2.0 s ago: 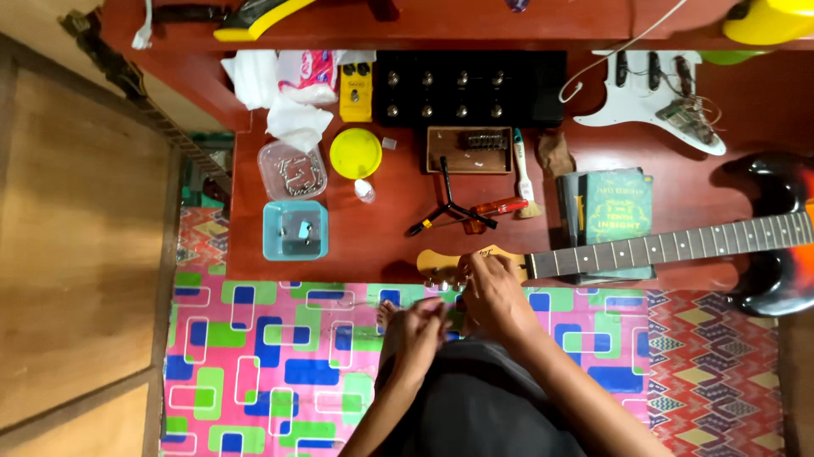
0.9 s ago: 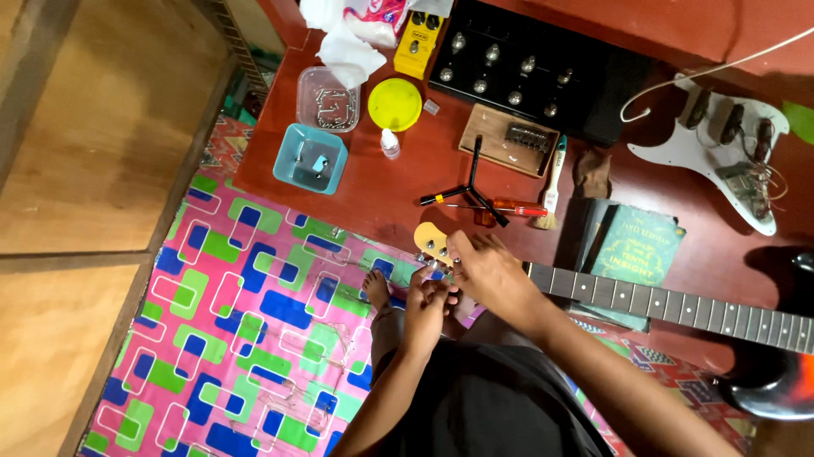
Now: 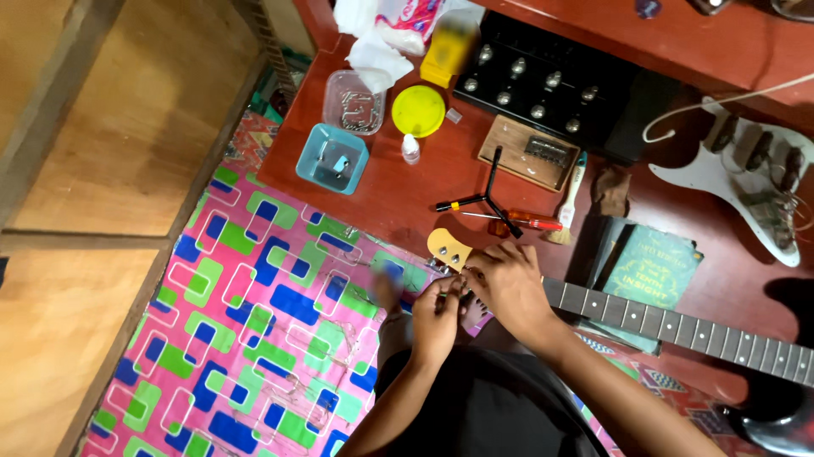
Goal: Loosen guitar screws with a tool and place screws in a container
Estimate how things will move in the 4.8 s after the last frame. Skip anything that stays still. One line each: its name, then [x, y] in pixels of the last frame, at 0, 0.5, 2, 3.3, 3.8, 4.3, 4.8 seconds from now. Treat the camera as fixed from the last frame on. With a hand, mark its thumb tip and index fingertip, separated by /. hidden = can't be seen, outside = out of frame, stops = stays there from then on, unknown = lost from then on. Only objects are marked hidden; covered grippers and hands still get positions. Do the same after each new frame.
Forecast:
small metal tuner nut: hidden hidden hidden [472, 269] [494, 285] [519, 291] [442, 244]
left hand: [460, 284]/[465, 282] [462, 274]/[467, 264] [471, 264]/[473, 259] [469, 271]/[468, 268] [492, 285]/[487, 288] [521, 289]/[529, 290] [436, 249]/[443, 243]
right hand: [468, 272]/[472, 270] [465, 277]/[476, 260] [484, 269]/[476, 268] [475, 277]/[483, 264] [496, 280]/[506, 287] [515, 288]/[526, 295] [435, 249]/[451, 251]

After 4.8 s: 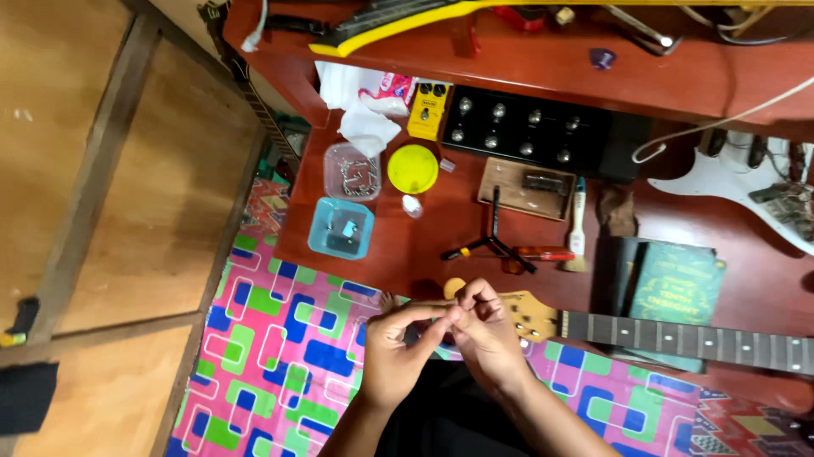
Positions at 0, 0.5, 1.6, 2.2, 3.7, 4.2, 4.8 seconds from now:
black Y-shaped socket wrench: [492, 239] [492, 239] [492, 239] [492, 239] [487, 298] [491, 303] [484, 303]
small metal tuner nut: [457, 307] [319, 245] hidden hidden hidden hidden hidden
left hand: [451, 317]/[456, 310] [311, 251]/[317, 241] [299, 240]/[303, 235] [299, 249]/[293, 248] [454, 294]/[460, 295] [472, 314]/[476, 314] [477, 320]/[472, 321]
right hand: [451, 311]/[466, 309] [320, 250]/[321, 252] [353, 218]/[354, 226] [486, 229]/[491, 224] [492, 326]/[497, 330] [486, 325]/[495, 331] [477, 321]/[489, 327]

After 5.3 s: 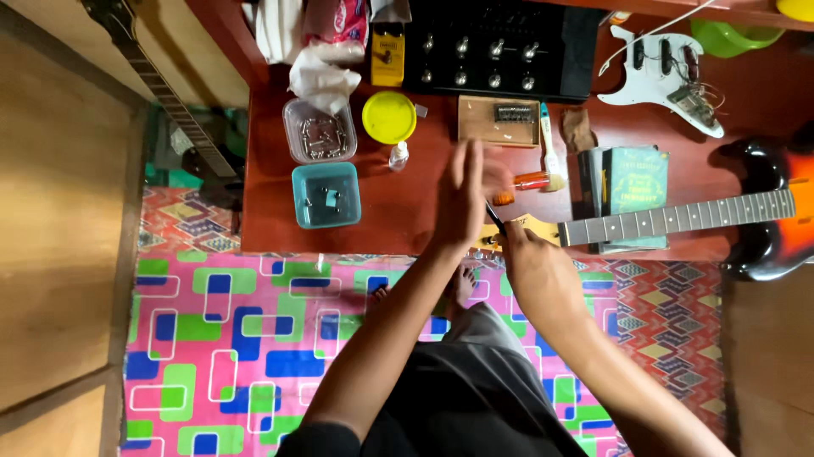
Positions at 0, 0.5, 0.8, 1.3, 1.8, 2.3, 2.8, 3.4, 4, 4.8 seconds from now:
black Y-shaped socket wrench: [497, 222] [524, 237] [514, 228] [516, 205] [519, 220] [511, 219] [530, 204] [531, 230] [520, 219] [456, 216]
left hand: [474, 140]/[502, 150] [452, 193]/[498, 226] [543, 278]/[549, 284] [500, 170]/[513, 131] [527, 276]/[510, 209] [467, 140]/[482, 138] [574, 259]/[581, 266] [493, 249]/[502, 195] [488, 245]/[481, 240] [478, 208]/[480, 199]
right hand: [504, 244]/[510, 238] [559, 206]/[549, 208] [491, 213]/[498, 211] [508, 231]/[509, 225] [503, 202]/[499, 198] [519, 241]/[501, 221] [498, 214]/[494, 196] [543, 210]/[546, 217] [535, 268]/[532, 271] [485, 248]/[486, 243]

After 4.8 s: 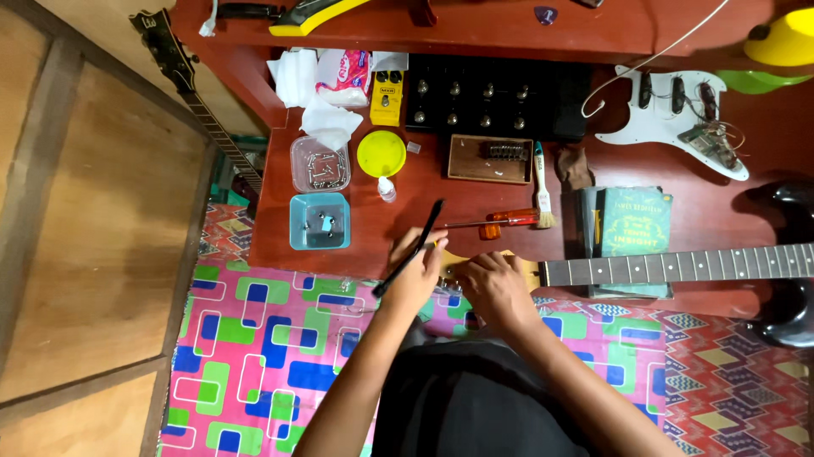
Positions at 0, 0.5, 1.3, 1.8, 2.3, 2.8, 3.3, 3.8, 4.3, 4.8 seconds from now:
black Y-shaped socket wrench: [416, 249] [463, 197] [472, 187] stops
left hand: [444, 242]/[447, 234] [459, 221]/[450, 224] [451, 203]/[459, 189] [421, 270]/[432, 254] [441, 297]/[439, 282] [449, 293]/[452, 286] [442, 294]/[452, 291] [448, 287]/[452, 279] [454, 278]/[452, 276] [453, 277]/[451, 277]

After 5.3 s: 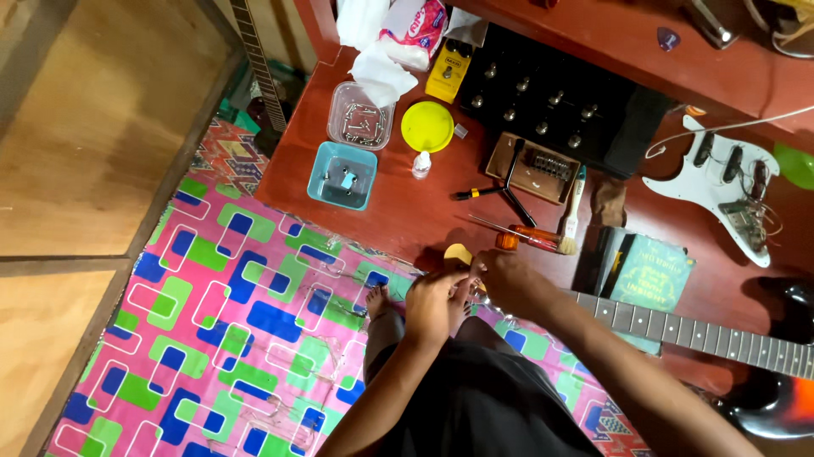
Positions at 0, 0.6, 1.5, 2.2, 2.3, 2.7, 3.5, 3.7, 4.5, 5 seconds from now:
black Y-shaped socket wrench: [504, 188] [504, 188] [504, 188] [504, 188] [504, 188] [504, 188] [508, 186] [509, 188] [473, 255] [467, 249]
small metal tuner nut: hidden [490, 266] [518, 263] [337, 156] [335, 156] hidden hidden hidden hidden hidden
left hand: [472, 278]/[471, 278] [487, 274]/[490, 270] [514, 264]/[524, 258] [330, 165]/[336, 160] [327, 167]/[336, 162] [306, 169]/[312, 159] [328, 170]/[319, 154] [410, 243]/[410, 233] [440, 255]/[436, 244] [444, 159]/[465, 206]
right hand: [479, 274]/[480, 272] [491, 272]/[487, 257] [511, 279]/[525, 262] [339, 165]/[337, 159] [333, 162]/[334, 154] [341, 182]/[338, 185] [493, 189]/[518, 197] [502, 194]/[508, 197] [477, 285]/[480, 279] [479, 277]/[481, 271]

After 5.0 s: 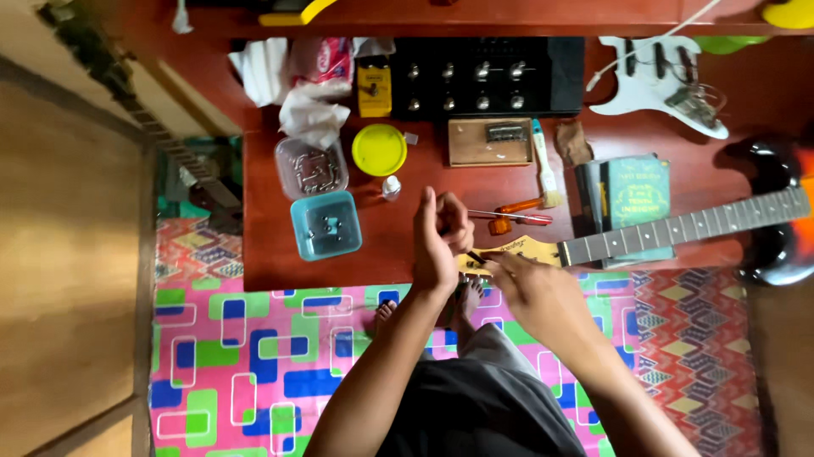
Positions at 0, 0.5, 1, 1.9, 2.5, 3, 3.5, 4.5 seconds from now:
black Y-shaped socket wrench: [480, 258] [490, 260] [529, 260] [636, 233] [751, 208] [580, 213] [566, 212] [569, 188]
sunburst electric guitar: [693, 226] [693, 226] [714, 228] [781, 198] outside [787, 186] stops
left hand: [420, 186]/[459, 220] [540, 356]/[529, 347] [611, 338]/[575, 344] [715, 229]/[698, 226] outside/[777, 285] [485, 205]/[497, 192] [563, 112]/[563, 165] [549, 171]/[577, 136]
right hand: [499, 276]/[497, 268] [471, 216]/[468, 238] [662, 277]/[669, 213] [714, 228]/[703, 199] [679, 264]/[685, 264] [554, 216]/[564, 231] [544, 235]/[548, 233] [545, 226]/[553, 216]

